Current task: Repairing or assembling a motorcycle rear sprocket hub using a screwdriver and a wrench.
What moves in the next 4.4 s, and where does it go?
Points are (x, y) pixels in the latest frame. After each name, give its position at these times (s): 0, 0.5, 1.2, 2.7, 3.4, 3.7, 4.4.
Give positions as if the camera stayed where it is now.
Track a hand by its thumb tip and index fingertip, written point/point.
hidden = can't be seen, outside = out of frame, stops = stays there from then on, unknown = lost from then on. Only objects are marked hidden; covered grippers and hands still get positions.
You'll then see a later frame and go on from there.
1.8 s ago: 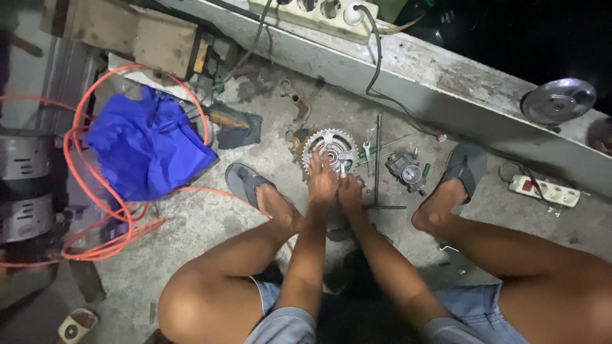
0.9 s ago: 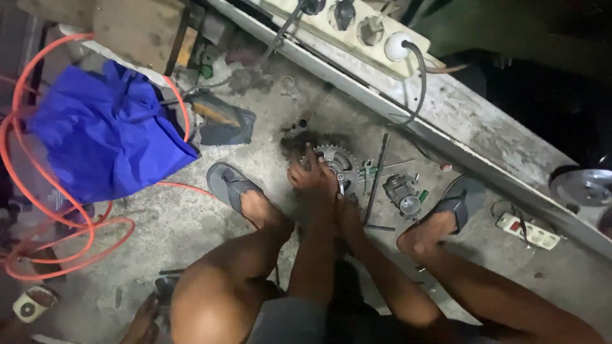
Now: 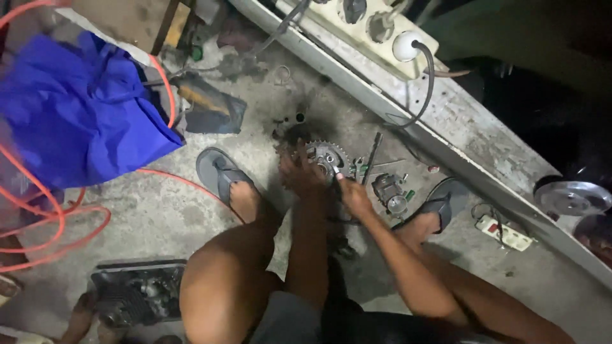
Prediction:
silver toothed sprocket with hub: (324, 165) (324, 166) (321, 162) (327, 168) (325, 169) (333, 168) (343, 167)
chrome offset ring wrench: (340, 178) (331, 180) (358, 155) (327, 198) (331, 207) (334, 202) hidden
left hand: (312, 160)/(298, 138) (310, 161)/(299, 138) (303, 160)/(297, 134) (316, 191)/(324, 149) (325, 196)/(322, 154) (321, 155)/(307, 142) (339, 153)/(334, 137)
right hand: (339, 176)/(338, 190) (327, 177)/(327, 188) (357, 161)/(357, 168) (327, 203)/(323, 206) (328, 205)/(322, 213) (327, 202)/(323, 211) (349, 205)/(349, 201)

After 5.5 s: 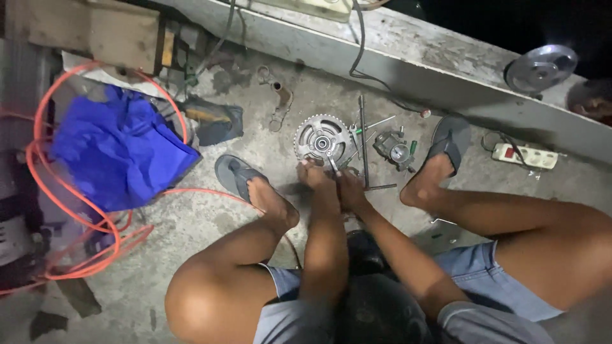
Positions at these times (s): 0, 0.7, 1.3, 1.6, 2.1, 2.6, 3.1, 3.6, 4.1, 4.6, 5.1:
silver toothed sprocket with hub: (322, 142) (327, 150) (323, 146) (323, 144) (318, 151) (315, 148) (312, 146) (323, 144) (383, 139) (383, 181) (383, 175)
chrome offset ring wrench: (336, 169) (337, 177) (337, 171) (350, 162) (372, 154) (358, 172) (342, 150) (377, 131) (509, 155) (490, 174) (488, 148)
left hand: (325, 169)/(314, 163) (333, 180)/(319, 131) (335, 175)/(327, 134) (331, 174)/(326, 138) (327, 177)/(321, 131) (303, 188)/(287, 173) (293, 172)/(297, 173) (261, 163)/(304, 172) (347, 172)/(372, 144) (384, 232)/(355, 203) (387, 213)/(372, 176)
right hand: (340, 168)/(335, 177) (335, 185)/(336, 174) (334, 186)/(339, 191) (346, 184)/(352, 181) (367, 154)/(366, 156) (348, 172)/(354, 172) (326, 157)/(335, 157) (357, 151)/(365, 153) (471, 150)/(473, 154) (455, 178)/(455, 167) (449, 151)/(449, 146)

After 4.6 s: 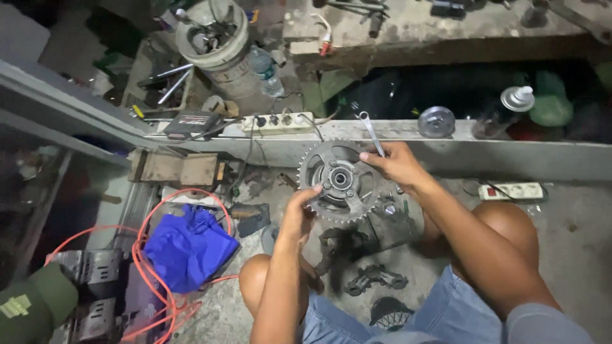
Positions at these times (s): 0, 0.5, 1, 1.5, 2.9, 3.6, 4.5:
silver toothed sprocket with hub: (339, 181) (339, 178) (350, 170) (359, 174) (322, 169) (323, 171) (333, 179)
chrome offset ring wrench: (379, 148) (375, 138) (385, 136) (394, 136) (357, 185) (343, 201) (360, 160)
left hand: (324, 184)/(317, 186) (312, 162)/(320, 167) (337, 170)/(321, 163) (349, 182)/(334, 180) (332, 192)/(319, 182) (330, 194)/(312, 178) (331, 204)/(318, 187)
right hand: (359, 153)/(363, 152) (356, 146)/(359, 145) (370, 140)/(373, 137) (379, 141)/(381, 136) (353, 177)/(346, 171) (336, 190)/(331, 184) (354, 167)/(348, 163)

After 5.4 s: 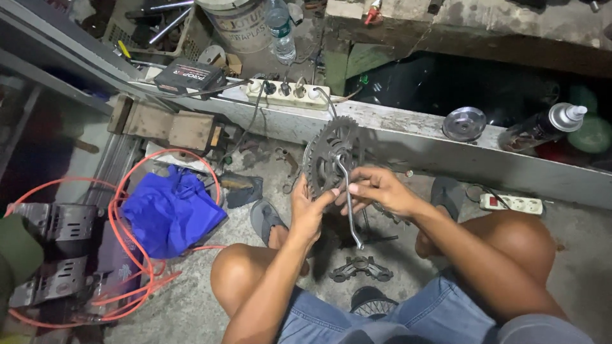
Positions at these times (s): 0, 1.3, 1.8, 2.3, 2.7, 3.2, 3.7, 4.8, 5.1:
silver toothed sprocket with hub: (334, 159) (343, 166) (353, 164) (355, 163) (347, 164) (339, 166) (358, 174) (350, 172) (363, 178)
chrome offset ring wrench: (349, 203) (375, 176) (398, 197) (365, 211) (353, 212) (373, 184) (414, 168) (392, 168) (414, 152)
left hand: (341, 189)/(324, 168) (343, 198)/(330, 174) (355, 194)/(342, 174) (356, 197)/(345, 173) (350, 198)/(338, 173) (348, 196)/(330, 172) (356, 207)/(344, 180) (350, 206)/(341, 183) (354, 210)/(347, 188)
right hand: (349, 187)/(343, 185) (370, 173)/(360, 172) (391, 181)/(381, 181) (367, 191)/(355, 193) (360, 191)/(351, 192) (366, 185)/(354, 180) (406, 169)/(393, 168) (390, 178)/(377, 176) (413, 168)/(397, 168)

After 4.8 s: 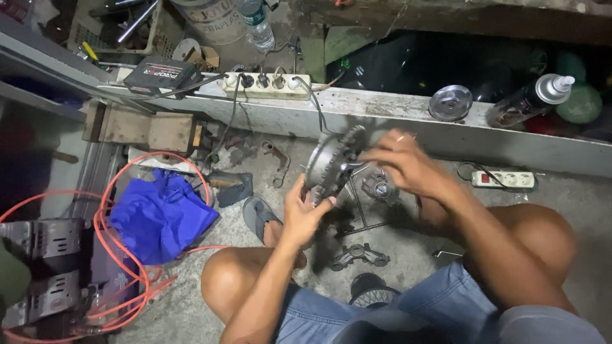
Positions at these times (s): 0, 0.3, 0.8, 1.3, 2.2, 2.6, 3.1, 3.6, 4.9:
silver toothed sprocket with hub: (334, 164) (348, 169) (333, 159) (332, 164) (335, 163) (340, 163) (338, 166) (332, 160) (335, 161)
chrome offset ring wrench: (377, 156) (398, 138) (345, 208) (341, 212) (362, 207) (353, 216) (382, 144) (346, 211) (370, 160)
left hand: (336, 199)/(326, 176) (342, 202)/(333, 180) (338, 193)/(325, 171) (338, 196)/(326, 178) (340, 194)/(326, 171) (344, 195)/(332, 172) (340, 197)/(328, 176) (339, 191)/(325, 171) (346, 191)/(329, 168)
right hand: (375, 167)/(362, 166) (398, 155)/(381, 156) (347, 191)/(339, 191) (345, 193)/(336, 192) (361, 191)/(354, 190) (356, 193)/(348, 194) (389, 156)/(369, 154) (350, 193)/(341, 194) (357, 167)/(362, 154)

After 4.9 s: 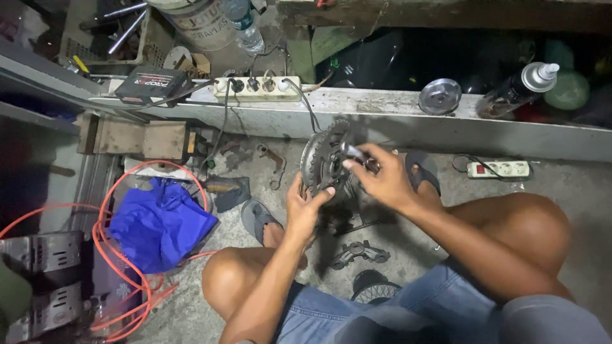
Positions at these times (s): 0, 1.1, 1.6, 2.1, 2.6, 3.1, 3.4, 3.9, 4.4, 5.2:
silver toothed sprocket with hub: (327, 161) (334, 164) (326, 162) (323, 160) (321, 164) (334, 174) (323, 164) (323, 166) (331, 171) (331, 155)
chrome offset ring wrench: (361, 159) (354, 161) (341, 174) (349, 189) (352, 162) (377, 152) (351, 197) (332, 210) (369, 139) (356, 161)
left hand: (339, 191)/(321, 169) (339, 192)/(328, 175) (331, 190)/(321, 172) (331, 190)/(318, 173) (326, 195)/(311, 175) (326, 205)/(319, 181) (324, 196)/(312, 173) (322, 201)/(312, 177) (330, 201)/(320, 176) (340, 186)/(326, 163)
right hand: (349, 166)/(353, 154) (344, 162)/(339, 147) (346, 163)/(338, 165) (337, 172)/(332, 171) (343, 164)/(338, 159) (369, 162)/(356, 163) (351, 179)/(343, 177) (330, 184)/(325, 185) (357, 158)/(350, 155) (355, 151)/(345, 150)

